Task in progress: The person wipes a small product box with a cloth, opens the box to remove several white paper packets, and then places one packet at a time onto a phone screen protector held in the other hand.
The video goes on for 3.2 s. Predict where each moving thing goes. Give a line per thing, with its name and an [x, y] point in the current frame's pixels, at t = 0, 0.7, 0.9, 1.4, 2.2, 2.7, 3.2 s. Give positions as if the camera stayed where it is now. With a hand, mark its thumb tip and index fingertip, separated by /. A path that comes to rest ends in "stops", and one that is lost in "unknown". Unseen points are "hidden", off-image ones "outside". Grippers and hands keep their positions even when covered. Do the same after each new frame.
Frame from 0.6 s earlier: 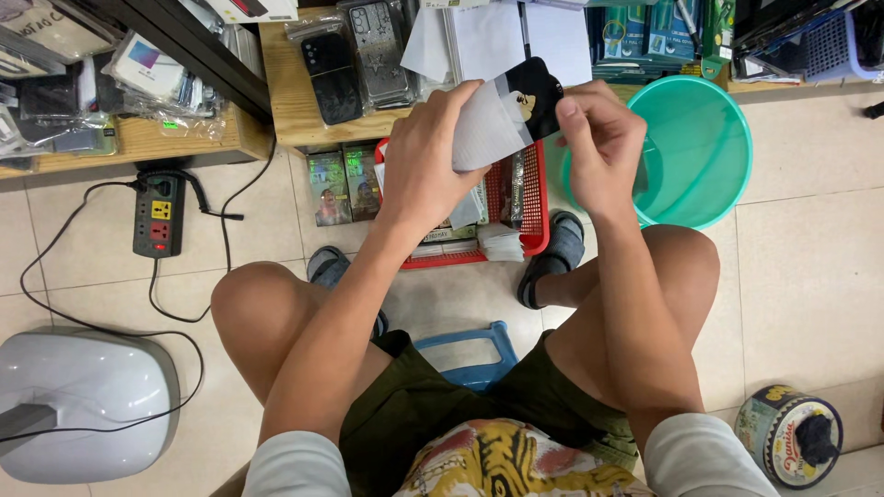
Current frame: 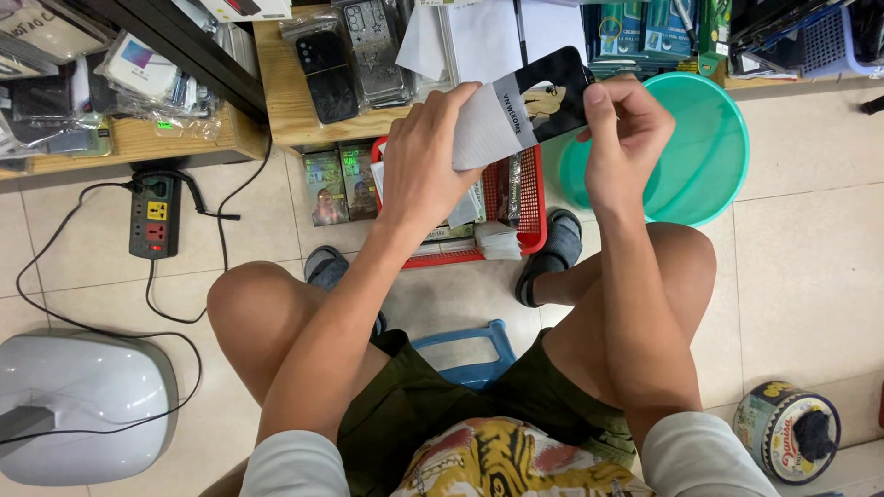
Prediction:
black phone screen protector: [536, 99] [662, 80] [594, 108] [511, 133] [499, 130] [506, 130] [500, 111]
white paper sleeve: [478, 127] [477, 130] [452, 108] [472, 87] [467, 88] [469, 86] [475, 106]
left hand: [485, 161]/[471, 87] [512, 181]/[459, 77] [446, 100]/[436, 75] [473, 108]/[479, 93] [464, 104]/[471, 96] [467, 106]/[471, 94] [469, 117]/[471, 98]
right hand: [596, 90]/[584, 108] [754, 79]/[701, 24] [668, 86]/[575, 69] [556, 97]/[489, 96] [540, 109]/[482, 98] [542, 107]/[498, 112] [477, 127]/[507, 86]

